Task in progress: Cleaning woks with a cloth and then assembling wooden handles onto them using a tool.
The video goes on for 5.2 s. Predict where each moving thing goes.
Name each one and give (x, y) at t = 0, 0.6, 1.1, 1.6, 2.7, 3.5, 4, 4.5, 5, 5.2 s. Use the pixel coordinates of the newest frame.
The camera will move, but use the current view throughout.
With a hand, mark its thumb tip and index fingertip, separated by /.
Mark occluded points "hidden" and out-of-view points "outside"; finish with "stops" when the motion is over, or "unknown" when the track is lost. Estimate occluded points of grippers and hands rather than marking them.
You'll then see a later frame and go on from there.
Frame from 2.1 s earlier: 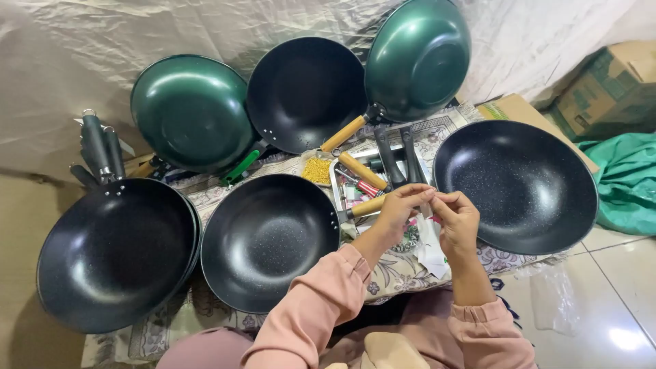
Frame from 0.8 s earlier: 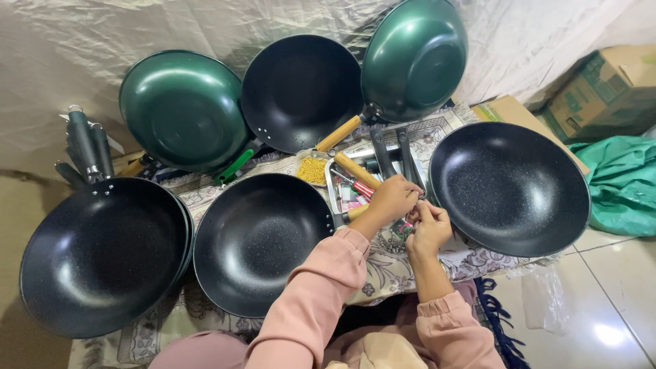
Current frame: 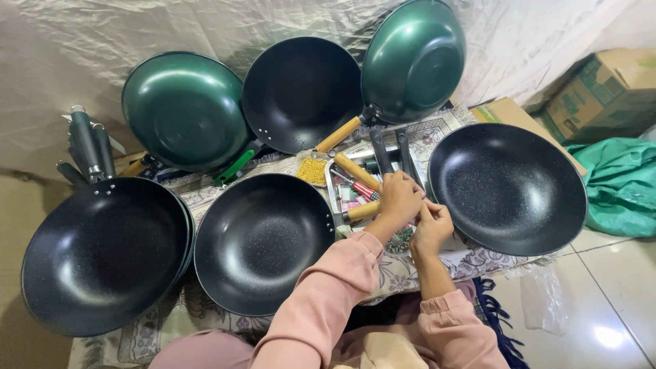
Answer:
pink and white hang tag on a small chain: (414, 217) (416, 217) (418, 216) (421, 215) (421, 208) (422, 209) (427, 206) hidden hidden hidden
right hand: (419, 200)/(424, 202) (421, 198)/(426, 200) (421, 200)/(427, 202) (423, 197)/(428, 199) (426, 200)/(428, 199) (426, 202)/(428, 201) (430, 197)/(428, 190) (429, 196)/(436, 175) (428, 199)/(430, 168) (426, 199)/(428, 170)

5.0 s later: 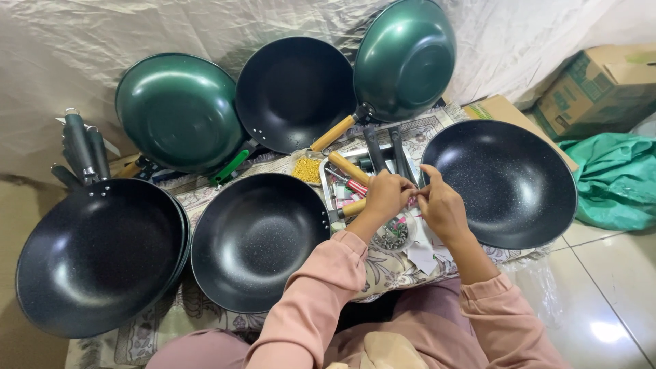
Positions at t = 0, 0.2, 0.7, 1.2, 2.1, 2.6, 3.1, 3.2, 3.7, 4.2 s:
right hand: (421, 195)/(422, 165) (420, 196)/(420, 167) (421, 198)/(423, 164) (420, 199)/(425, 163) (421, 185)/(420, 187) stops

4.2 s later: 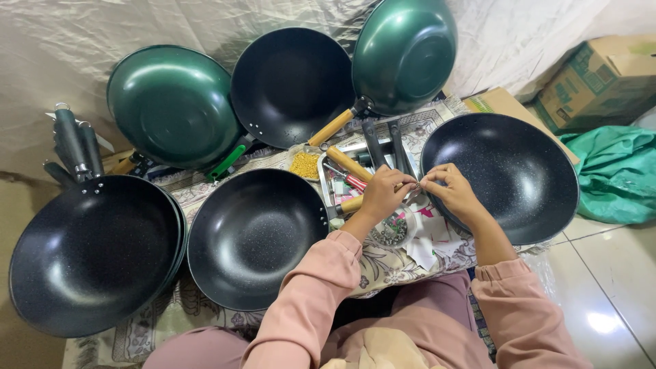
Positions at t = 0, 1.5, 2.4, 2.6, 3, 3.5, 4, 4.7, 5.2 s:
left hand: (415, 185)/(415, 183) (416, 181)/(412, 181) (418, 184)/(410, 187) (419, 183)/(409, 186) (416, 181)/(408, 189) (415, 183)/(414, 182) (416, 185)/(413, 186) (414, 186)/(413, 186) (393, 185)/(392, 182)

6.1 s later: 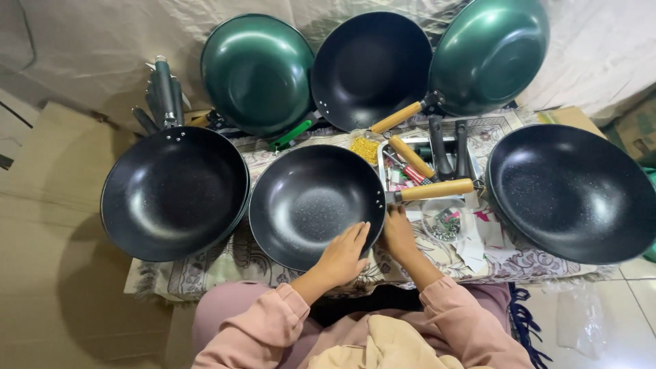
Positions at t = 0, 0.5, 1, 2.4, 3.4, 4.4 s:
pale wiping cloth: hidden hidden (425, 201) (449, 185) (342, 217) (284, 207)
left hand: (366, 261)/(369, 224) (368, 254)/(376, 230) (362, 257)/(374, 231) (366, 258)/(377, 233) (370, 259)/(364, 260) (368, 261)/(363, 259)
right hand: (382, 229)/(381, 211) (381, 232)/(381, 220) (432, 221)/(446, 212) (463, 195)/(455, 175) (368, 220)/(365, 215) (290, 213)/(279, 206)

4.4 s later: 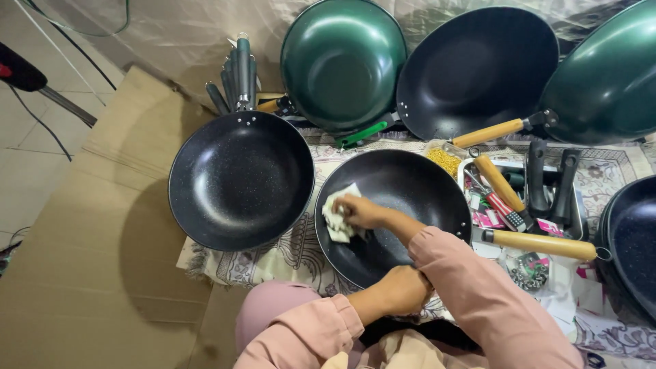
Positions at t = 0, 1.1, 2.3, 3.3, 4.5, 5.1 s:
pale wiping cloth: (341, 212) (371, 209) (419, 178) (441, 230) (462, 208) (427, 293)
left hand: (429, 295)/(422, 290) (387, 243)/(375, 213) (413, 197)/(415, 183) (448, 255)/(440, 243) (491, 226)/(461, 212) (426, 311)/(405, 300)
right hand: (346, 220)/(337, 210) (388, 236)/(380, 226) (530, 255)/(527, 233) (529, 255)/(527, 232) (534, 257)/(531, 234) (537, 255)/(531, 232)

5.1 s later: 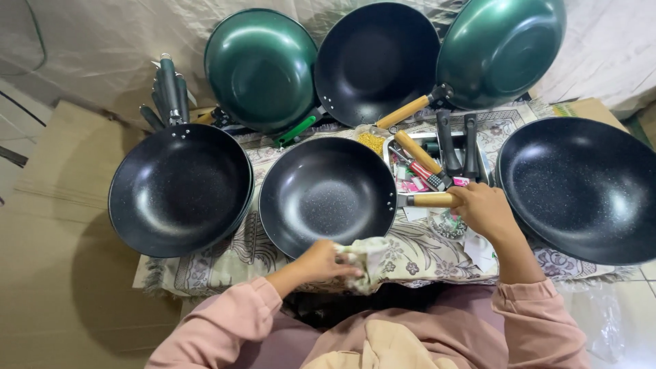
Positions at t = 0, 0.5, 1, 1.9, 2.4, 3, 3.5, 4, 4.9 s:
wok with wooden handle, black inside and green outside: (328, 201) (326, 200) (327, 202) (346, 209) (360, 225) (358, 206) (350, 194) (334, 188) (335, 187)
pale wiping cloth: (364, 261) (317, 246) (339, 195) (382, 223) (328, 197) (297, 170) (281, 142) (338, 185) (312, 174)
pink and white hang tag on a small chain: hidden hidden hidden hidden hidden (399, 62) (344, 42) (290, 21) hidden
left hand: (363, 276)/(347, 272) (302, 246)/(301, 243) (346, 205)/(335, 193) (380, 241)/(382, 241) (347, 225)/(335, 213) (310, 175)/(305, 165) (294, 170)/(285, 164) (382, 222)/(363, 195) (336, 195)/(322, 163)
right hand: (457, 211)/(449, 193) (453, 212)/(448, 193) (454, 213)/(449, 194) (491, 197)/(495, 176) (436, 161)/(454, 124) (402, 143)/(411, 162) (376, 131)/(387, 149) (367, 131)/(380, 150) (355, 131)/(367, 146)

